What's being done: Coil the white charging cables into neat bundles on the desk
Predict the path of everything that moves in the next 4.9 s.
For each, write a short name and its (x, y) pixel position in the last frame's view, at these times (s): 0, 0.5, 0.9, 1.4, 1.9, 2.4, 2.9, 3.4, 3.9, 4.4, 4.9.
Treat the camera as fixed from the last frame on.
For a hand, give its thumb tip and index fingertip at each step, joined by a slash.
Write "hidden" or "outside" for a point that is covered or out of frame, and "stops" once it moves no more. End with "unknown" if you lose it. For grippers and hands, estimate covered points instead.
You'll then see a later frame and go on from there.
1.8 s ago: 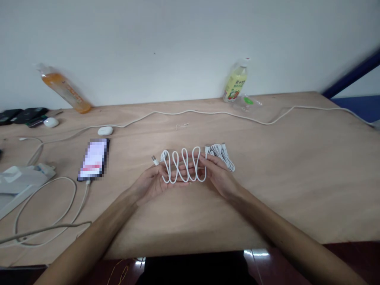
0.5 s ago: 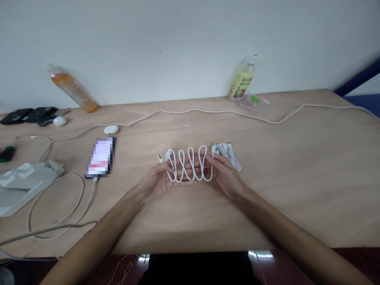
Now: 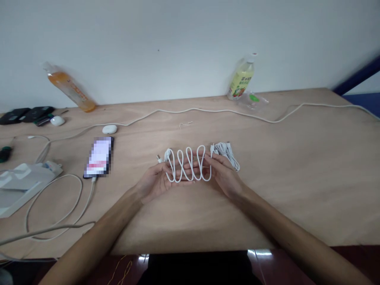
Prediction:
white USB charging cable: (187, 164) (188, 163) (188, 163) (188, 164) (186, 164) (186, 166) (185, 168) (185, 170) (186, 172) (185, 174) (181, 175)
left hand: (173, 174)/(192, 157) (176, 177)/(189, 154) (177, 177)/(193, 156) (175, 179)/(191, 156) (175, 178)/(193, 153) (175, 174)/(194, 156) (178, 171)/(193, 159) (181, 172)/(191, 166) (183, 175)/(195, 170) (191, 182)/(193, 177) (198, 195)/(196, 187)
right hand: (199, 154)/(190, 157) (200, 154)/(194, 158) (201, 153)/(194, 159) (200, 153)/(194, 160) (198, 156)/(189, 160) (197, 157)/(186, 159) (192, 162)/(179, 159) (189, 166)/(176, 164) (187, 169)/(175, 163) (184, 175)/(186, 181) unknown

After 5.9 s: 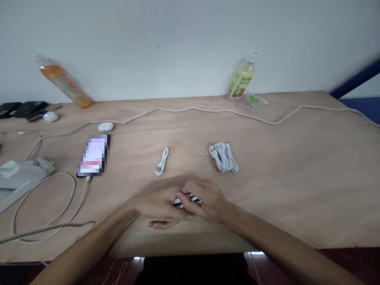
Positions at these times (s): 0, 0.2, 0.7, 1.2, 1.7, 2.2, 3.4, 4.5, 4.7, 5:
white USB charging cable: (186, 201) (187, 189) (188, 186) (189, 190) (192, 181) (191, 186) (199, 187) (195, 186) stops
left hand: (201, 221)/(185, 222) (198, 202)/(192, 203) (193, 177)/(182, 199) (196, 181)/(187, 199) (194, 187)/(200, 184) (196, 189)/(202, 191) (200, 185)/(190, 205) (195, 185)/(197, 195) (196, 184)/(197, 195) (193, 186)/(198, 194)
right hand: (178, 196)/(184, 204) (184, 179)/(190, 193) (189, 173)/(190, 187) (192, 172)/(199, 189) (194, 167)/(199, 184) (192, 172)/(196, 188) (193, 172)/(199, 191) (194, 168)/(199, 187) stops

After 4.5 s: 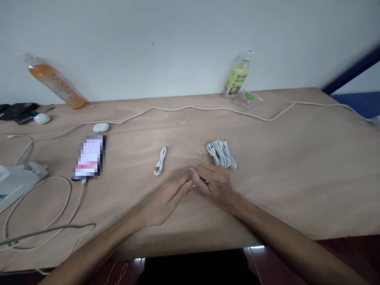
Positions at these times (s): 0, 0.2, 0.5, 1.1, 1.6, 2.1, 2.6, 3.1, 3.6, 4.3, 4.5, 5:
white USB charging cable: (194, 184) (194, 186) (194, 187) (194, 195) (193, 193) (197, 185) (197, 185) (196, 185) (188, 166) (178, 158) stops
white twist tie: (197, 154) (197, 154) (197, 154) (197, 154) (197, 154) (197, 154) (197, 154) (197, 154) (197, 154) (196, 154) (195, 158) (184, 164)
left hand: (194, 183)/(196, 193) (194, 182)/(196, 193) (192, 185)/(197, 192) (201, 191)/(198, 204) (199, 188)/(201, 203) (200, 186)/(192, 202) (198, 187)/(193, 199) (199, 185)/(191, 199) (190, 170)/(180, 186) (182, 162)/(175, 177) (183, 163)/(176, 177) (180, 160)/(174, 175)
right hand: (192, 167)/(198, 186) (192, 167)/(198, 185) (191, 168)/(196, 186) (194, 174)/(199, 191) (193, 172)/(199, 190) (190, 169)/(198, 188) (192, 168)/(197, 185) (194, 167)/(200, 185) (211, 155)/(199, 155) (197, 155)/(197, 159) (197, 154)/(197, 158) (192, 163)/(190, 166)

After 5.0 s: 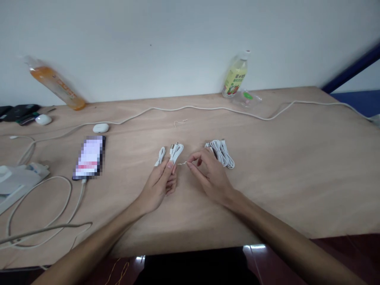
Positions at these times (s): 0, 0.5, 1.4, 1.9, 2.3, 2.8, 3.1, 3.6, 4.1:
white USB charging cable: (175, 156) (178, 161) (180, 161) (180, 162) (182, 164) (183, 164) (183, 164) (173, 158) (177, 160)
left hand: (178, 160)/(172, 175) (180, 166)/(176, 180) (181, 166)/(177, 179) (181, 166)/(177, 182) (183, 167)/(178, 182) (187, 171)/(179, 185) (185, 169)/(178, 184) (177, 161)/(170, 176) (181, 164)/(173, 180)
right hand: (190, 163)/(188, 166) (184, 168)/(185, 170) (183, 169)/(184, 171) (184, 168)/(185, 169) (183, 169)/(183, 170) (184, 169)/(184, 170) (185, 167)/(189, 168) (184, 164)/(189, 166) (187, 163)/(191, 166)

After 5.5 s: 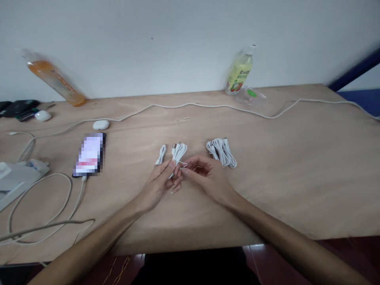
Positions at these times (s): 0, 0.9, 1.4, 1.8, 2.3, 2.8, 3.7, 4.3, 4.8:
white USB charging cable: (176, 158) (177, 159) (181, 163) (181, 163) (181, 163) (182, 165) (181, 172) (185, 166) (186, 165)
left hand: (181, 161)/(176, 176) (179, 162)/(177, 178) (184, 166)/(180, 181) (185, 166)/(179, 181) (186, 167)/(178, 182) (187, 167)/(177, 187) (182, 171)/(169, 191) (184, 165)/(183, 173) (183, 166)/(182, 183)
right hand: (182, 170)/(182, 170) (188, 165)/(184, 169) (187, 169)/(178, 172) (190, 167)/(182, 169) (189, 169)/(177, 170) (183, 170)/(188, 166) (181, 176)/(177, 174) (181, 170)/(193, 176) (178, 174)/(185, 174)

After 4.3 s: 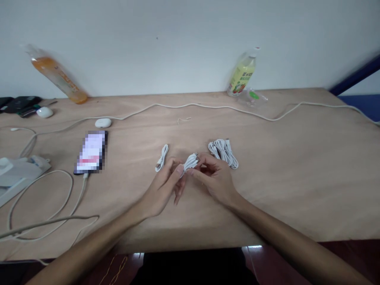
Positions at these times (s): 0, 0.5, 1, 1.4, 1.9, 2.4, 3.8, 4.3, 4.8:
white USB charging cable: (188, 165) (188, 165) (184, 163) (183, 161) (180, 159) (180, 160) (181, 161) (178, 163) (177, 162)
left hand: (187, 165)/(186, 173) (186, 166)/(184, 182) (185, 162)/(190, 167) (184, 161)/(183, 173) (181, 158)/(192, 162) (181, 159)/(187, 169) (185, 162)/(187, 166) (177, 156)/(193, 165) (181, 156)/(190, 163)
right hand: (184, 169)/(195, 176) (180, 174)/(187, 174) stops

